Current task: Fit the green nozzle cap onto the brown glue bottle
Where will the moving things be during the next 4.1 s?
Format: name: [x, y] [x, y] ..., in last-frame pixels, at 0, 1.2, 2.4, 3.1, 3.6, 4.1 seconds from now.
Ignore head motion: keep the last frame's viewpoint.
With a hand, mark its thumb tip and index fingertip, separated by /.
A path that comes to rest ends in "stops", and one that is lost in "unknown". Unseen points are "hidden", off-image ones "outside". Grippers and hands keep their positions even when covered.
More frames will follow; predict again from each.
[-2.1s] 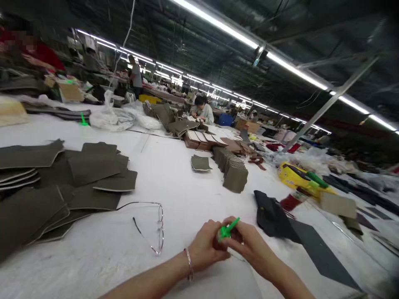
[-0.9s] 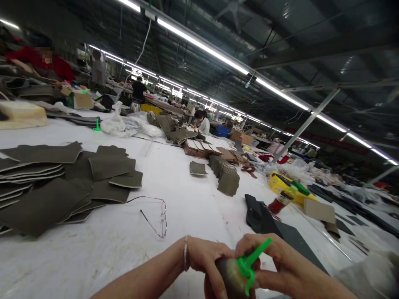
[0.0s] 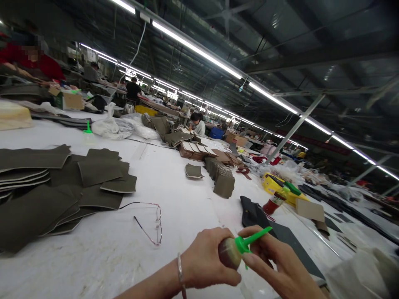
brown glue bottle: [228, 253] [232, 269] [235, 264] [242, 273] [241, 280] [239, 288]
green nozzle cap: [246, 242] [253, 247] [252, 248] [260, 260] [268, 287] [260, 273]
left hand: [242, 287]/[237, 257] outside/[244, 278] outside/[252, 267] outside/[266, 283] unknown
right hand: [243, 250]/[239, 244] [249, 261]/[242, 243] [256, 263]/[244, 234] [256, 268]/[249, 261] outside/[250, 276] [253, 275]/[256, 289]

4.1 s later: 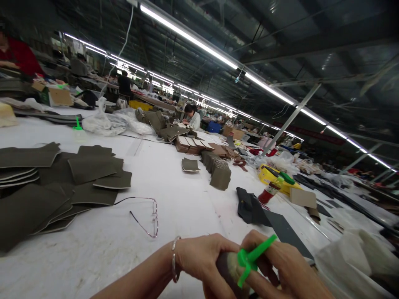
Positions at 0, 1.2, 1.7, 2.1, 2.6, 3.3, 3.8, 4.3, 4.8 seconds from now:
brown glue bottle: [230, 272] [230, 271] [228, 255] [226, 253] [229, 246] [232, 267] [233, 250] [235, 250] [235, 254]
green nozzle cap: [249, 258] [249, 257] [241, 232] [238, 226] [243, 230] [249, 253] [248, 238] [250, 236] [264, 228]
left hand: outside/[247, 287] outside/[244, 285] [244, 284]/[241, 255] [242, 274]/[244, 248] [238, 271]/[238, 245] outside/[244, 272] [243, 276]/[239, 254] [245, 273]/[243, 249] [252, 290]/[249, 256]
right hand: [242, 260]/[246, 272] [245, 268]/[242, 262] [233, 234]/[241, 245] [241, 224]/[242, 237] [233, 231]/[240, 242] [248, 266]/[240, 252] [235, 235]/[247, 249] [240, 237]/[249, 248] [262, 233]/[249, 229]

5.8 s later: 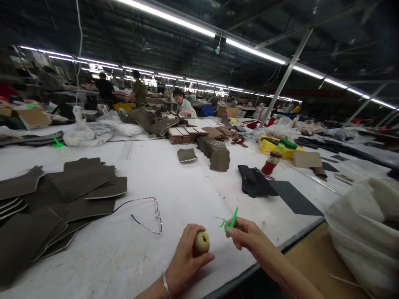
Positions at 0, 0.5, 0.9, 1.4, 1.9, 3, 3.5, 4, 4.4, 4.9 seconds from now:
green nozzle cap: [231, 226] [229, 229] [231, 225] [230, 230] [229, 230] [202, 238] [199, 238] [200, 234] [198, 237] [201, 236]
left hand: [210, 255]/[208, 235] [195, 246]/[194, 227] [195, 238]/[201, 239] [197, 234]/[201, 242] [196, 232]/[197, 241] [207, 273]/[204, 228] [208, 269]/[206, 231] [208, 259]/[203, 243] [206, 264]/[204, 242] [205, 255]/[200, 243]
right hand: [227, 228]/[227, 232] [227, 236]/[231, 232] [227, 231]/[234, 233] [226, 237]/[234, 239] [225, 237]/[234, 239] [203, 242]/[200, 237] [199, 244]/[197, 243] [196, 240]/[200, 243] [200, 243]/[194, 231] [194, 240]/[201, 241]

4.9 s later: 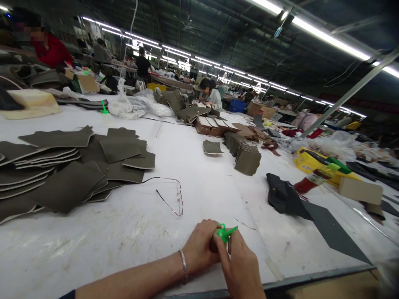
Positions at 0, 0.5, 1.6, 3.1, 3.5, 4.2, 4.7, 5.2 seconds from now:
green nozzle cap: [224, 234] [224, 235] [225, 236] [222, 244] stops
left hand: [224, 253]/[221, 239] [225, 265]/[229, 234] [228, 259]/[227, 235] [225, 278]/[233, 252] [226, 261]/[223, 247] [226, 272]/[230, 230] [227, 274]/[237, 256] [229, 276]/[226, 253]
right hand: [217, 236]/[222, 239] [223, 238]/[221, 239] [218, 243]/[218, 233] [220, 249]/[217, 250] [219, 246]/[220, 243] [220, 248]/[215, 242] [222, 251]/[216, 251] [218, 250]/[217, 249]

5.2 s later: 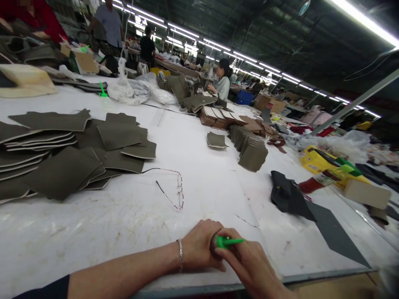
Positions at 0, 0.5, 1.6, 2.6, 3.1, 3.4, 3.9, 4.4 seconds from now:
brown glue bottle: [216, 246] [217, 248] [217, 248] [218, 247] [220, 248] [220, 248] [220, 247] [264, 227]
green nozzle cap: [225, 243] [226, 244] [225, 246] [226, 246] [230, 247] [231, 250] [231, 246] [285, 222]
left hand: [228, 273]/[225, 250] [224, 272]/[226, 245] [226, 274]/[227, 246] [222, 252]/[223, 233] [222, 247]/[226, 233] [231, 260]/[232, 247] [225, 251]/[223, 227] [199, 226]/[204, 224]
right hand: [219, 248]/[218, 246] [226, 250]/[227, 250] [221, 247]/[221, 246] [218, 241]/[222, 249] [219, 248]/[222, 241] [223, 249]/[220, 249] [223, 244]/[220, 240] [269, 219]/[266, 213]

